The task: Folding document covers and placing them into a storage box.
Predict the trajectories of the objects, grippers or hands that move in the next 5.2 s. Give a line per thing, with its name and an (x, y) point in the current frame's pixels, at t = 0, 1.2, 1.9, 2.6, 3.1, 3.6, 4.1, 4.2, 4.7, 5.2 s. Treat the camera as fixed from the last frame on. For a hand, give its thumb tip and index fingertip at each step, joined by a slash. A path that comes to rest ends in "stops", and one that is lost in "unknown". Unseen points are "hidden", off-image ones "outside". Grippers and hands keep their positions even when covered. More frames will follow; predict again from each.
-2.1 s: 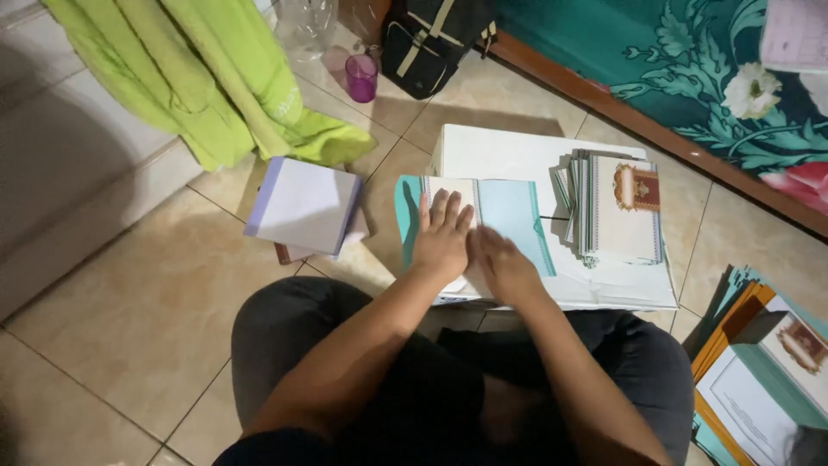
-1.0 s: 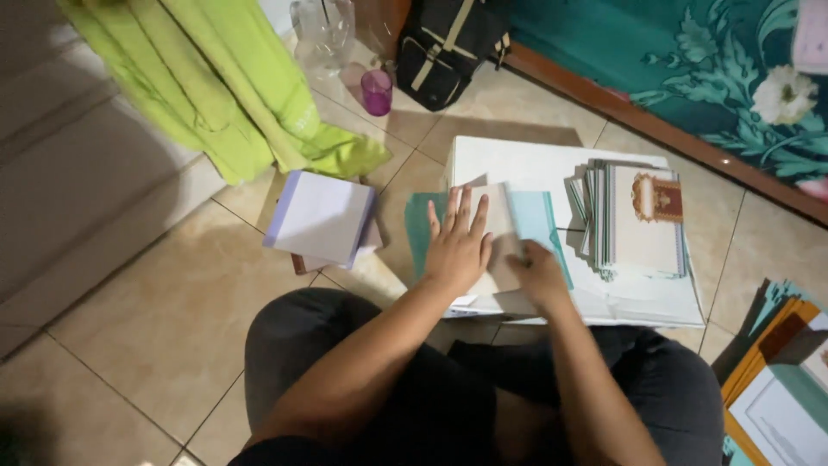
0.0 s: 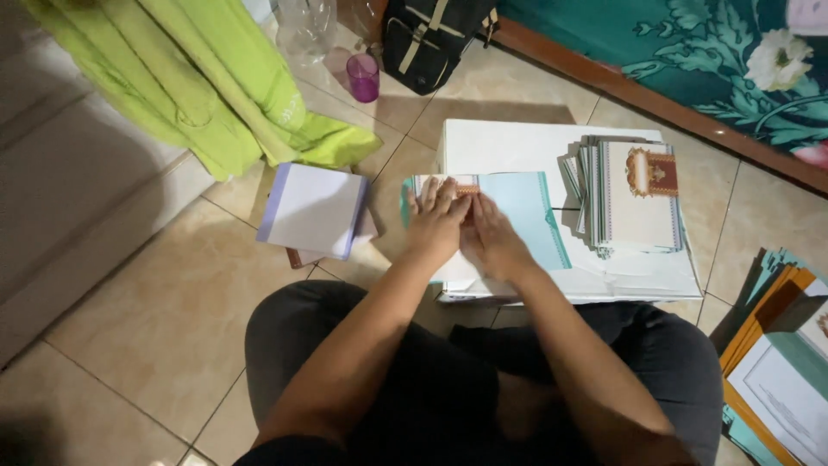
teal and cream document cover with maroon ornament: (448, 228) (625, 197) (617, 197) stops
teal and cream document cover with maroon ornament: (520, 217) (520, 217) (483, 222) (483, 223) (457, 227) (457, 230) (459, 236) (462, 236) (485, 224) (449, 226)
left hand: (457, 221)/(469, 201) (507, 267)/(504, 223) (511, 274)/(496, 222) (498, 258)/(495, 222) (472, 195)/(450, 170) (476, 230)/(475, 203) (473, 226)/(471, 199) (473, 224)/(474, 198) (483, 257)/(480, 223) (463, 223)/(466, 194)
right hand: (467, 226)/(475, 195) (658, 218)/(674, 203) (558, 238)/(574, 216) (564, 248)/(561, 230) (491, 262)/(487, 235) (480, 217)/(483, 189) (496, 273)/(502, 252) (495, 255)/(514, 233) (509, 238)/(516, 206) (468, 270)/(469, 237)

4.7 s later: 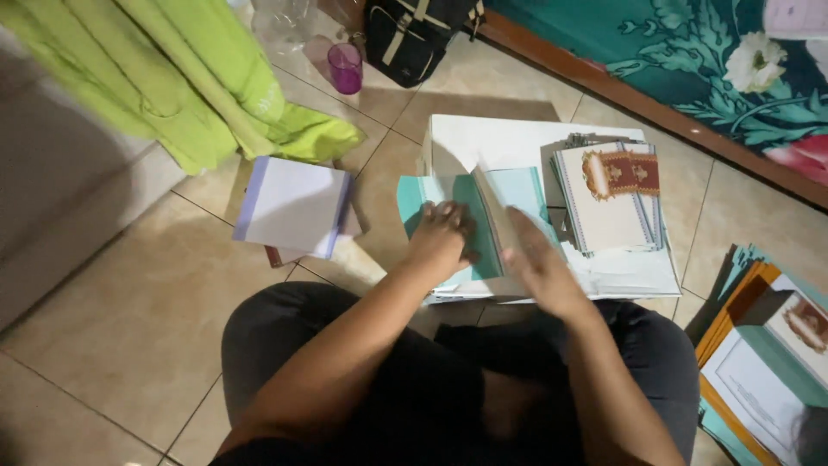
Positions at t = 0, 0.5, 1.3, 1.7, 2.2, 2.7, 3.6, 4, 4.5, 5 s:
teal and cream document cover with maroon ornament: (476, 229) (441, 229) (443, 235) (610, 198) (614, 204) stops
teal and cream document cover with maroon ornament: (524, 197) (524, 197) (524, 197) (496, 225) (496, 221) (506, 233) (482, 231) (482, 232) (484, 227) (499, 222)
left hand: (472, 260)/(469, 226) (452, 226)/(455, 197) (453, 230)/(453, 194) (434, 220)/(384, 177) (406, 194)/(399, 192) (439, 215)/(429, 204) (481, 208)/(471, 211) (476, 204)/(465, 206) (475, 208)/(463, 205) (473, 233)/(450, 170)
right hand: (500, 243)/(506, 210) (458, 275)/(458, 241) (473, 260)/(492, 233) (656, 222)/(661, 214) (534, 241)/(563, 221) (549, 235)/(556, 222) (476, 264)/(493, 232) (490, 247)/(499, 224) (485, 254)/(504, 219) (459, 300)/(455, 280)

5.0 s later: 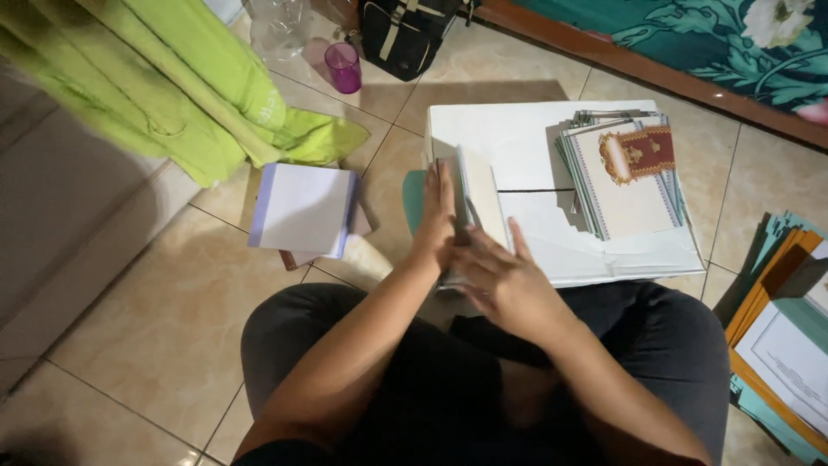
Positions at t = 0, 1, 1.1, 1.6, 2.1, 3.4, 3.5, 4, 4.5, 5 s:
teal and cream document cover with maroon ornament: (471, 207) (454, 228) (453, 225) (477, 217) (460, 213) (474, 203) (491, 187) (490, 183) (495, 182) (522, 169)
left hand: (469, 221)/(445, 157) (473, 231)/(469, 200) (470, 229)/(468, 196) (466, 220)/(470, 184) (453, 233)/(448, 219) (474, 218)/(473, 176) (481, 216)/(477, 173) (483, 197)/(455, 180) (472, 197)/(467, 190) (459, 199)/(445, 172)
right hand: (461, 289)/(457, 270) (482, 243)/(479, 213) (496, 284)/(497, 253) (530, 233)/(535, 220) (464, 244)/(476, 219) (500, 237)/(506, 224) (535, 221)/(532, 212) (538, 218)/(540, 215) (530, 226)/(531, 224) (569, 205)/(571, 205)

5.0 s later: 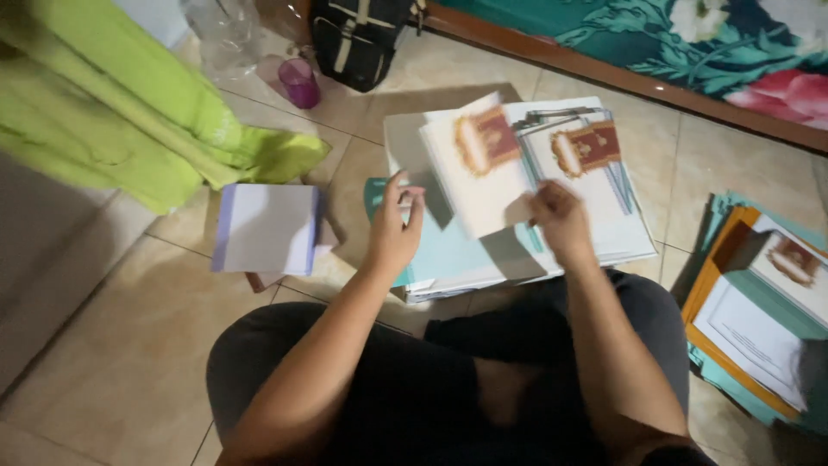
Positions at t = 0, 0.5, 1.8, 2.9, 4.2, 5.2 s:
teal and cream document cover with maroon ornament: (481, 166) (590, 156) stops
teal and cream document cover with maroon ornament: (453, 243) (466, 226) (420, 221) (415, 231) (440, 230) (520, 225)
left hand: (420, 201)/(404, 174) (398, 217)/(383, 206) (447, 234)/(440, 206) (435, 226)/(460, 178) (463, 255)/(459, 226) (492, 222)/(521, 210)
right hand: (531, 198)/(532, 198) (595, 184)/(624, 165) (451, 238)/(454, 204) (484, 241)/(483, 232) (466, 211)/(452, 186) (530, 234)/(529, 227)

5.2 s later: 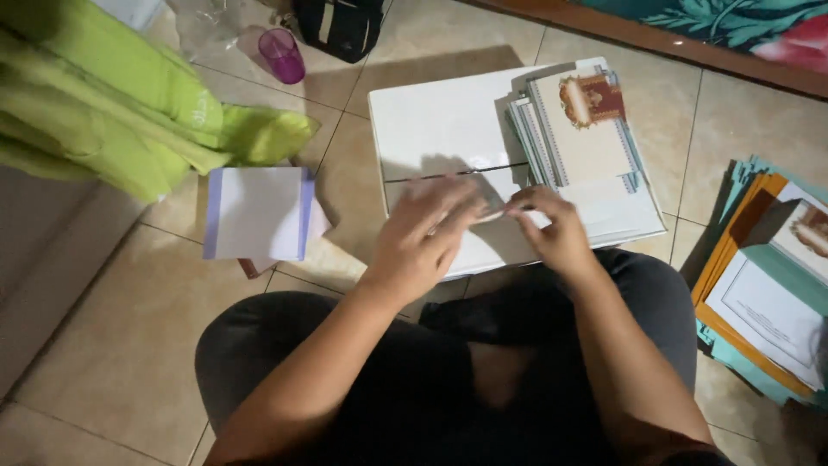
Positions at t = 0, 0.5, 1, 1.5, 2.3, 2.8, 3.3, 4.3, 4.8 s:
teal and cream document cover with maroon ornament: (489, 214) (591, 143) (596, 141) hidden hidden hidden hidden hidden hidden
stack of folded document covers: (574, 132) (568, 146) (576, 146) (568, 125) (459, 145) (466, 154) (456, 129) (477, 174) (476, 173)
left hand: (462, 212)/(488, 199) (540, 144)/(500, 150) (584, 140)/(561, 147) (554, 146)/(527, 133) (462, 174)/(429, 159) (472, 176)/(441, 169) (446, 163)/(428, 148) (448, 178)/(412, 151) (451, 177)/(413, 147)
right hand: (508, 218)/(506, 211) (615, 141)/(634, 128) (617, 139)/(627, 137) (635, 120)/(656, 86) (496, 184)/(509, 165) (511, 169)/(542, 145) (512, 155)/(522, 158) (511, 179)/(527, 153) (496, 164)/(520, 139)

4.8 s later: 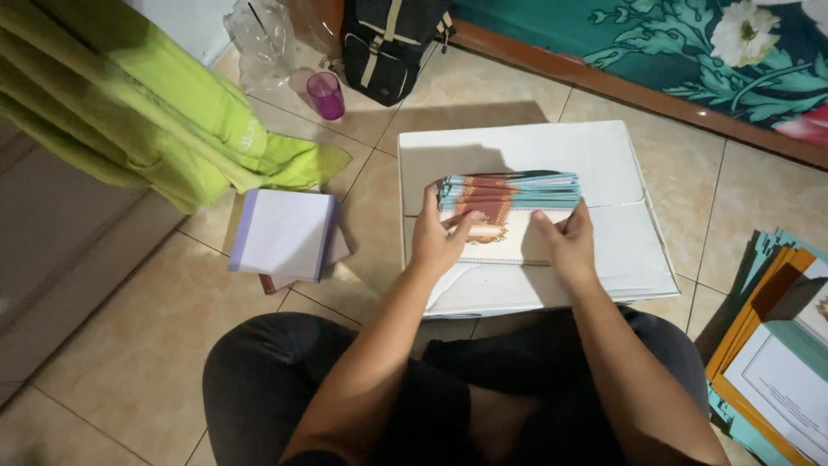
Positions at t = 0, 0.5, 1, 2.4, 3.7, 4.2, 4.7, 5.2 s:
left hand: (482, 214)/(450, 182) (482, 226)/(452, 190) (485, 246)/(466, 191) (458, 234)/(449, 191) (469, 219)/(444, 181) (468, 226)/(452, 194) (472, 232)/(453, 196) (484, 218)/(460, 198)
right hand: (528, 209)/(555, 188) (542, 229)/(558, 202) (510, 253)/(538, 180) (527, 237)/(542, 185) (535, 223)/(549, 190) (525, 236)/(543, 208) (536, 234)/(546, 214) (532, 229)/(562, 194)

